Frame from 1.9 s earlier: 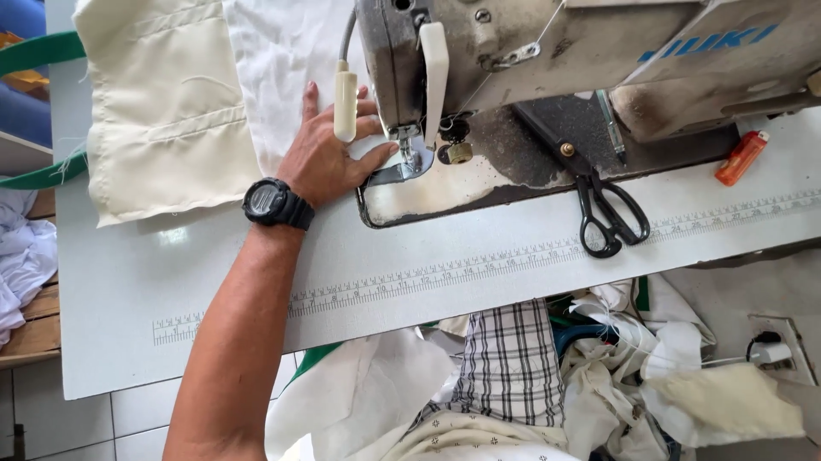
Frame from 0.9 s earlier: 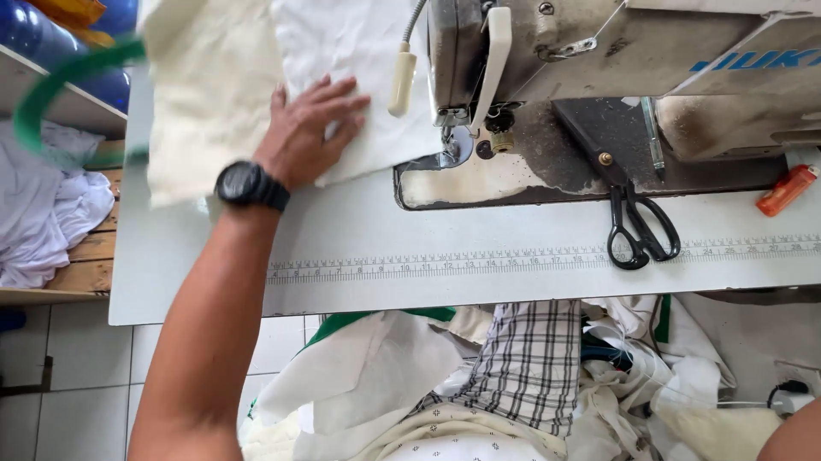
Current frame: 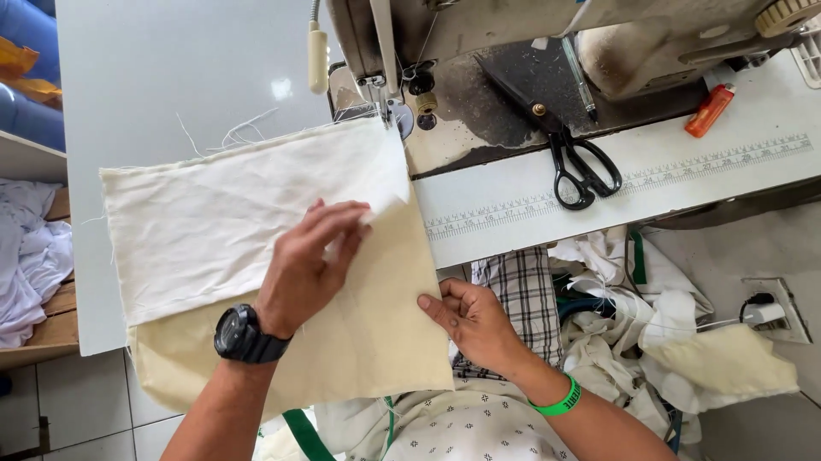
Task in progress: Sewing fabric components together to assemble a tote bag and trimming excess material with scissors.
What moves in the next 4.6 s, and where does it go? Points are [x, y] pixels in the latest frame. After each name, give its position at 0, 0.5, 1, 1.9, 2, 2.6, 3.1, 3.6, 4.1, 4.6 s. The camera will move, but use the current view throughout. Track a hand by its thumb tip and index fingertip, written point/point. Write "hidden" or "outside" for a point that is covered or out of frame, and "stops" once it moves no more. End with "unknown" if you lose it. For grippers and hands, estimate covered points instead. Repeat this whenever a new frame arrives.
cream and white tote bag panel with pockets and green handle: [276, 271] [272, 265] [268, 266] [255, 245] [253, 242] [248, 203] [249, 196] [246, 191] [246, 176] [242, 149]
left hand: [364, 233]/[373, 219] [394, 263]/[395, 257] [402, 232]/[400, 187] [394, 223]/[391, 172] [392, 215]/[389, 165] [382, 170]/[380, 122] [384, 175]/[386, 174] [390, 193]/[385, 182] [388, 175]/[381, 164] [383, 150]/[376, 136]
right hand: [427, 303]/[429, 310] [444, 254]/[424, 230] [426, 268]/[412, 244] [414, 249]/[407, 226] [412, 243]/[404, 221] [398, 196]/[394, 173] [394, 239]/[402, 209] [393, 253]/[402, 213] [388, 233]/[398, 197] [384, 206]/[391, 167]

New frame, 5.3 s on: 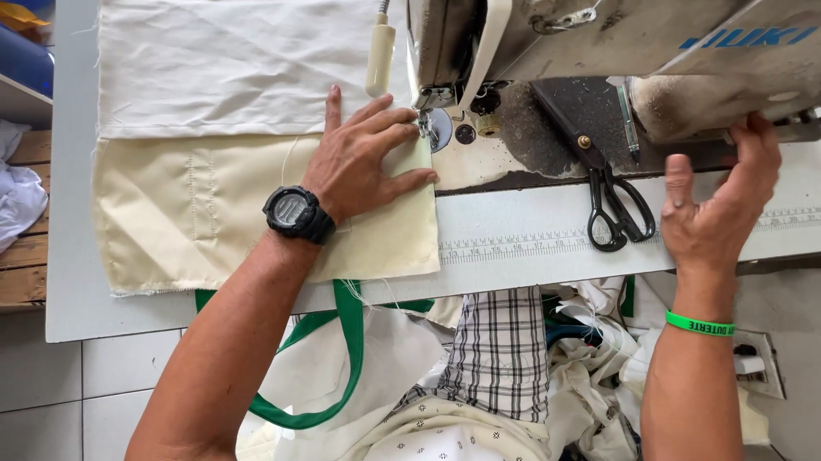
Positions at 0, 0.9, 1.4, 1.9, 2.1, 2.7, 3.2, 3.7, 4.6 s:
cream and white tote bag panel with pockets and green handle: [263, 138] [267, 147] [269, 148] [157, 145] [127, 244] [230, 397] [235, 373] [126, 202] [183, 297]
black tailor scissors: [593, 158] [593, 158] [593, 158] [593, 158] [592, 166] [551, 330] [439, 323] [522, 271] [521, 371]
left hand: [436, 178]/[420, 135] [437, 185]/[422, 113] [440, 174]/[414, 99] [345, 118]/[296, 49] [274, 155]/[198, 110] [330, 291]/[259, 245] [332, 296]/[256, 250] [263, 102]/[244, 58] [356, 281]/[321, 225]

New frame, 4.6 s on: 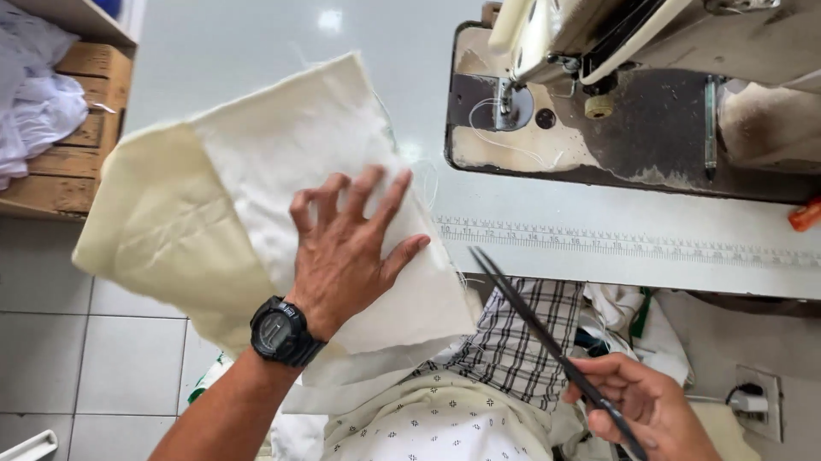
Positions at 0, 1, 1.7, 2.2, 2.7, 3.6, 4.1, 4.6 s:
cream and white tote bag panel with pockets and green handle: [263, 218] [302, 219] [305, 222] [234, 157] [255, 166] [260, 186] [259, 139] [261, 196]
black tailor scissors: [561, 359] [476, 271] [459, 236] [547, 257] [572, 339] [544, 273] [592, 285] [580, 323]
left hand: [427, 238]/[405, 175] [447, 251]/[385, 183] [448, 258]/[388, 186] [321, 60]/[266, 17] [415, 199]/[431, 144] [414, 250]/[434, 188] [326, 23]/outside [399, 212]/[376, 162]
right hand: [589, 406]/[575, 363] [479, 348]/[486, 311] [462, 300]/[468, 272] [546, 333]/[560, 287] [598, 405]/[586, 356] [548, 339]/[548, 304] [601, 364]/[604, 321] [597, 386]/[589, 343]

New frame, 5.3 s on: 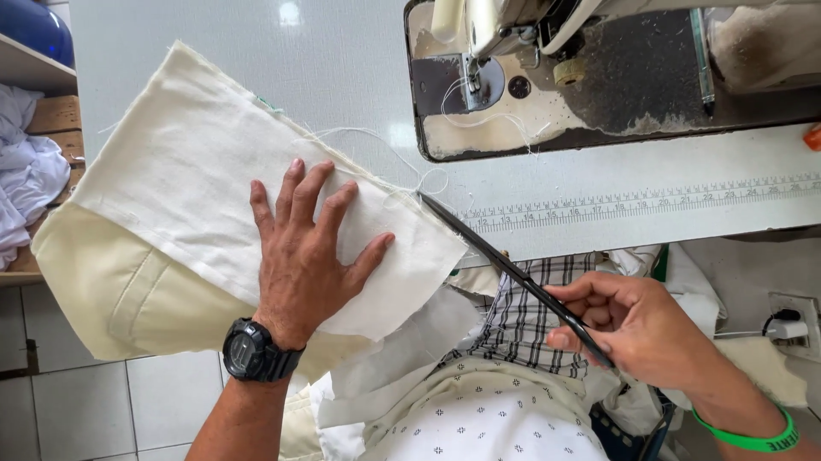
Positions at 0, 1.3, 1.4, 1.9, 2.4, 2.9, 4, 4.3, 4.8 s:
cream and white tote bag panel with pockets and green handle: [237, 237] [262, 238] [263, 239] [261, 243] [259, 245] [175, 228] [247, 325] [258, 325] [277, 346]
black tailor scissors: [520, 278] [476, 254] [476, 253] [467, 245] [437, 224] [577, 244] [401, 235] [395, 218] [571, 234]
left hand: [388, 235]/[352, 192] [418, 258]/[380, 220] [418, 260]/[380, 216] [417, 260]/[372, 214] [417, 263]/[372, 216] [265, 129]/[150, 94] [342, 240]/[284, 203] [305, 231]/[215, 193] [240, 280]/[221, 293]
right hand: [552, 338]/[544, 302] [500, 338]/[508, 280] [503, 336]/[509, 280] [488, 329]/[497, 278] [457, 300]/[470, 255] [595, 333]/[602, 274] [409, 280]/[432, 261] [419, 275]/[433, 245] [591, 311]/[596, 247]

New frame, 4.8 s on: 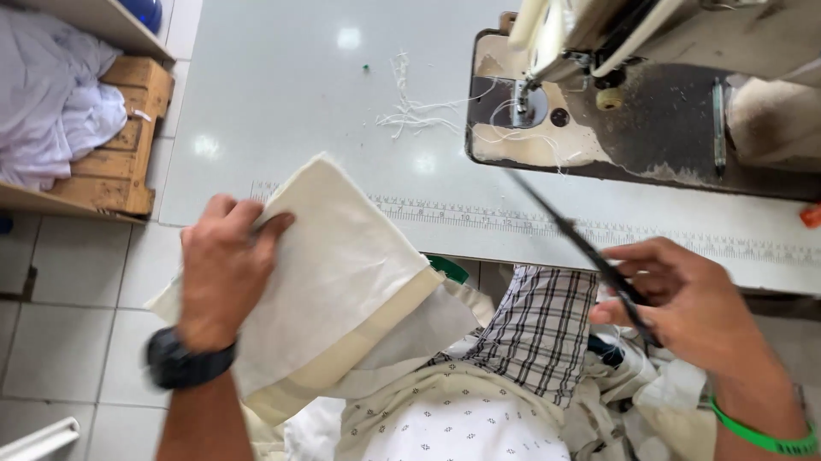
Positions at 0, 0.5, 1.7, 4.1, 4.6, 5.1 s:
cream and white tote bag panel with pockets and green handle: [301, 288] outside hidden hidden hidden hidden
black tailor scissors: [584, 247] hidden [682, 182] hidden hidden hidden
left hand: [287, 220]/[267, 229] outside [200, 52]/[162, 91] unknown
right hand: [591, 317]/[604, 263] [646, 216]/[629, 187] [675, 251]/[689, 208] outside outside outside

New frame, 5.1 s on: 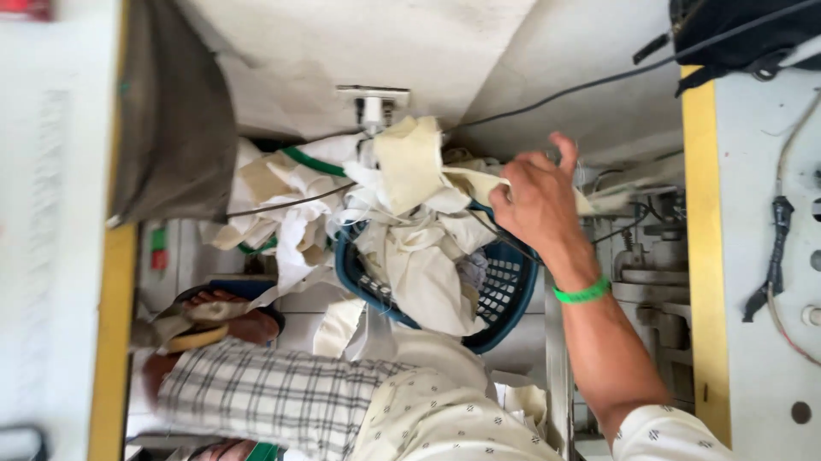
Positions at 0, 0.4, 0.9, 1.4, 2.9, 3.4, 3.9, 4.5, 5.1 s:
white tote bag panel with two green strap stripes: [564, 195] outside outside hidden outside outside outside outside outside
right hand: [508, 182]/[513, 184] outside outside unknown

